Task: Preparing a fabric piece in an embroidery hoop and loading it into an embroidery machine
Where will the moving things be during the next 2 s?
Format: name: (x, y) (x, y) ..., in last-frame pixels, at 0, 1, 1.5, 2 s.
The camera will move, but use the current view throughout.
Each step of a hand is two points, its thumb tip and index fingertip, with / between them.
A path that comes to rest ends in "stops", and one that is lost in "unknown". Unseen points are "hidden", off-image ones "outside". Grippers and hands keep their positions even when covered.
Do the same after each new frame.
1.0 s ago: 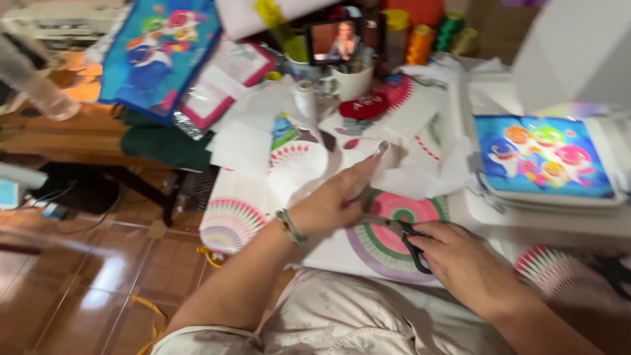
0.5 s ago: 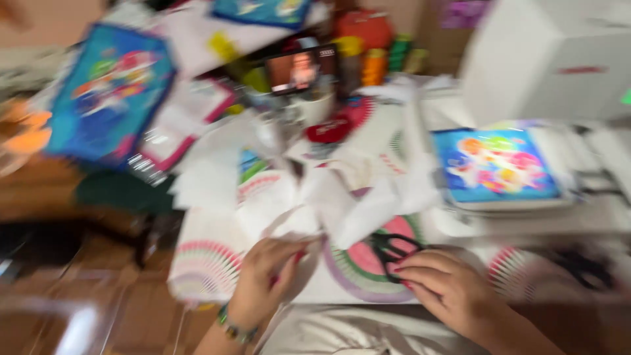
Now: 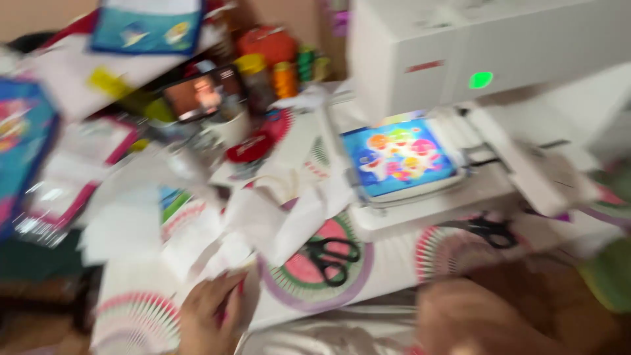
black-handled scissors: (323, 255) (323, 255) (323, 255) (348, 280)
blue-edged Baby Shark fabric panel: (18, 148) outside outside outside
left hand: (235, 288)/(241, 275) (20, 177)/(13, 168) outside outside
right hand: (471, 314)/(434, 314) (351, 277)/(341, 261) (355, 276)/(344, 255) (379, 300)/(356, 262)

